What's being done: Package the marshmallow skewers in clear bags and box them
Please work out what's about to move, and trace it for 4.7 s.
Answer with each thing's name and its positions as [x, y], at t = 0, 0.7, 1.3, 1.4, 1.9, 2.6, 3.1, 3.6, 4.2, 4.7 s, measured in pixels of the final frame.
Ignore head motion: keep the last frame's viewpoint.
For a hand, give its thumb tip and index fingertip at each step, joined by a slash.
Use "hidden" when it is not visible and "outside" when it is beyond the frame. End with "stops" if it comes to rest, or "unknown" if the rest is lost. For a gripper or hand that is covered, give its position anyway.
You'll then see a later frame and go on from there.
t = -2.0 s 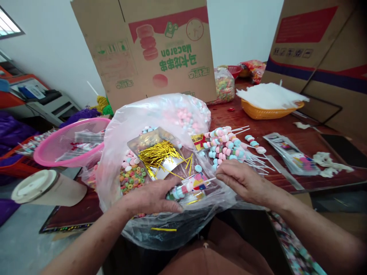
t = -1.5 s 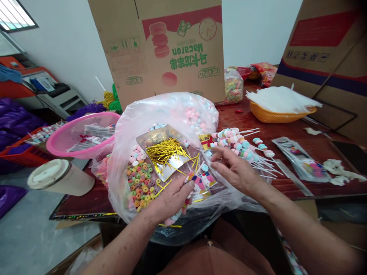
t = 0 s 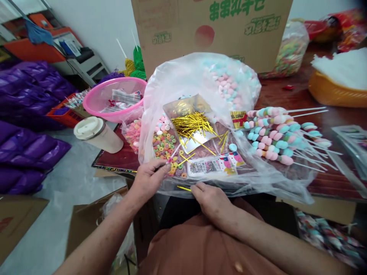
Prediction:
pastel marshmallow skewer: [159, 171] [162, 188] [159, 189] [159, 189] [168, 197] [181, 193] [196, 184] [208, 176] [212, 187] [219, 172]
clear printed candy bag: [160, 170] [163, 186] [159, 187] [160, 187] [169, 195] [183, 191] [197, 182] [209, 174] [212, 185] [219, 171]
gold twist tie: [183, 189] hidden hidden hidden hidden [215, 160] [217, 144] [218, 148] [224, 161] [224, 149]
left hand: [172, 167]/[172, 171] [177, 166]/[173, 170] [171, 165]/[168, 168] [172, 166]/[168, 170] [177, 196]/[174, 201] [197, 170]/[195, 176] [218, 163]/[221, 165] [221, 162]/[219, 169] [225, 167]/[221, 171] [224, 154]/[206, 144]
right hand: [195, 190]/[192, 196] [188, 198]/[184, 200] [194, 201]/[189, 203] [194, 202]/[190, 204] [192, 207]/[189, 210] [225, 164]/[222, 169] [228, 154]/[221, 158] [219, 159]/[214, 140] [221, 170]/[216, 179] [233, 162]/[226, 170]

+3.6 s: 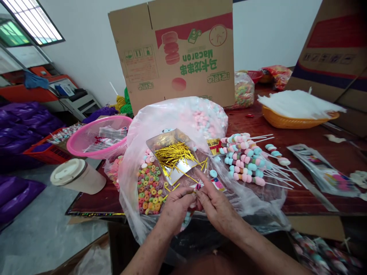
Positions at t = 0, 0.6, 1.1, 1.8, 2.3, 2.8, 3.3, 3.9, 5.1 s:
pastel marshmallow skewer: [189, 212] [190, 226] [196, 208] [179, 177] hidden hidden hidden hidden hidden
clear printed candy bag: [190, 210] [191, 224] [196, 206] [179, 179] hidden hidden hidden hidden hidden
gold twist tie: [193, 183] [197, 197] [195, 185] [189, 200] hidden hidden hidden hidden hidden
pastel marshmallow skewer: [248, 179] [248, 179] [248, 179] [248, 179] [248, 179] [248, 179] [248, 179] [246, 174] [241, 191]
clear printed candy bag: [197, 197] [197, 197] [197, 197] [197, 197] [200, 193] [201, 186] [211, 180] [213, 178] [210, 180]
left hand: [199, 196]/[198, 203] [200, 202]/[199, 206] [197, 189]/[185, 177] [191, 194]/[201, 202] [186, 195]/[185, 195] [196, 178]/[196, 180] [207, 190]/[204, 194] [207, 189]/[210, 190] [218, 209]/[212, 188]
right hand: [198, 192]/[193, 172] [197, 205]/[195, 216] [206, 196]/[203, 204] [193, 201]/[197, 224] unknown

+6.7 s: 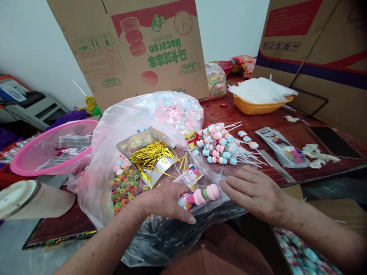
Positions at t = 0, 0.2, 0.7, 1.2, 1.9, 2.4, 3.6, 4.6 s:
pastel marshmallow skewer: [199, 197] [202, 199] [204, 200] [210, 196] [204, 198] [191, 185] [222, 153] [202, 156]
clear printed candy bag: [185, 202] [188, 205] [191, 209] [195, 197] [200, 198] [181, 197] [191, 183] [187, 185]
left hand: [194, 225]/[191, 206] [193, 235]/[193, 213] [200, 241]/[199, 218] [198, 203]/[193, 195] [200, 195]/[199, 192] [152, 167]/[156, 158] [190, 193]/[190, 199] [184, 186]/[182, 193]
right hand: [235, 190]/[224, 187] [237, 186]/[224, 184] [235, 187]/[225, 190] [235, 191]/[231, 197] [230, 201]/[223, 207] [212, 198]/[208, 207] [209, 191]/[209, 180] [198, 179]/[198, 182]

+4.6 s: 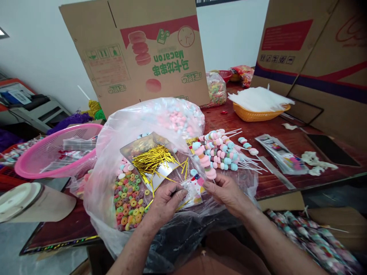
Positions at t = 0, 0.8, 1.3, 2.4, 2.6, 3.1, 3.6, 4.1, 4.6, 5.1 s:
pastel marshmallow skewer: [204, 160] [209, 157] [220, 174] [221, 180] [219, 187] [212, 196] [193, 185] [174, 176] [175, 167] [181, 168]
clear printed candy bag: [189, 189] [192, 188] [181, 188] [182, 189] [180, 189] [189, 195] [181, 178] [171, 173] [178, 169] [184, 171]
left hand: [186, 191]/[185, 197] [186, 194]/[185, 205] [167, 188]/[173, 190] [169, 186]/[173, 192] [167, 183]/[171, 190] [185, 186]/[179, 191] [166, 158]/[174, 154] [179, 161]/[181, 176] [183, 174]/[193, 175] [183, 198]/[182, 190]
right hand: [201, 183]/[200, 186] [202, 186]/[201, 183] [246, 185]/[235, 184] [252, 190]/[238, 185] [248, 197]/[233, 194] [243, 200]/[231, 202] [213, 200]/[207, 206] [203, 201]/[198, 208] [202, 192]/[197, 198] [206, 188]/[201, 192]

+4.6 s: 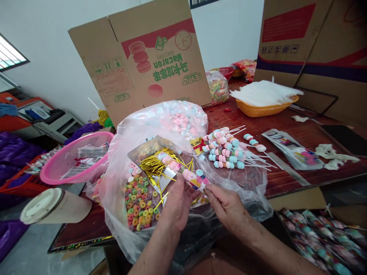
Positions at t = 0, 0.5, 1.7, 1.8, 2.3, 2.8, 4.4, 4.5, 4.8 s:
pastel marshmallow skewer: [179, 169] [185, 169] [167, 270] [160, 272] [151, 224] [156, 236] [180, 219] [173, 206] [159, 190]
clear printed candy bag: [182, 171] [188, 172] [168, 268] [162, 272] [154, 217] [156, 233] [180, 216] [173, 207] [159, 192]
gold twist tie: hidden hidden hidden hidden [173, 180] [154, 202] [178, 200] [175, 204] [164, 218]
left hand: [186, 175]/[198, 176] [188, 199]/[186, 191] [191, 230]/[185, 249] [195, 253]/[188, 266] [158, 216]/[162, 214] [162, 203]/[166, 206] [110, 208]/[146, 206] [144, 214]/[161, 216] [166, 210]/[172, 208]
right hand: [207, 192]/[203, 199] [211, 189]/[207, 193] [192, 241]/[180, 236] [194, 245]/[190, 246] [172, 185]/[176, 191] [160, 207]/[150, 208] [177, 212]/[179, 226] [174, 213]/[178, 227] [164, 213]/[172, 240]

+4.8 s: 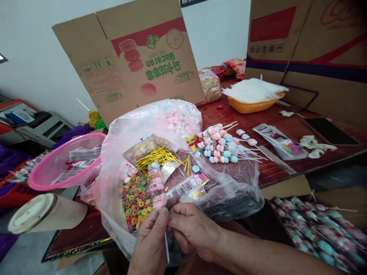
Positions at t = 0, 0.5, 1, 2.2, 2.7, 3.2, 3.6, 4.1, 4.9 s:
pastel marshmallow skewer: [157, 186] [297, 187] hidden hidden hidden hidden hidden hidden hidden
clear printed candy bag: [157, 188] [300, 189] hidden hidden hidden hidden hidden hidden hidden
pastel marshmallow skewer: [223, 159] [223, 159] [223, 159] [223, 160] [224, 170] [206, 182] [183, 185] [173, 174] [175, 201]
clear printed candy bag: [186, 187] [197, 177] [204, 179] [187, 173] [186, 176] [185, 177] [171, 178] [172, 173] [173, 199]
left hand: [165, 204]/[170, 202] [195, 180]/[188, 175] [193, 187]/[194, 182] [179, 183]/[184, 176] [179, 184]/[186, 180] [181, 175]/[180, 164] [166, 158]/[169, 157] [189, 172]/[194, 181] [167, 203]/[170, 191]
right hand: [163, 208]/[172, 232] [296, 204]/[288, 192] [262, 184]/[255, 170] [259, 142]/[262, 148] [261, 173]/[251, 170] [234, 187]/[231, 193] [203, 198]/[207, 210] [196, 194]/[193, 200] [194, 193]/[196, 203]

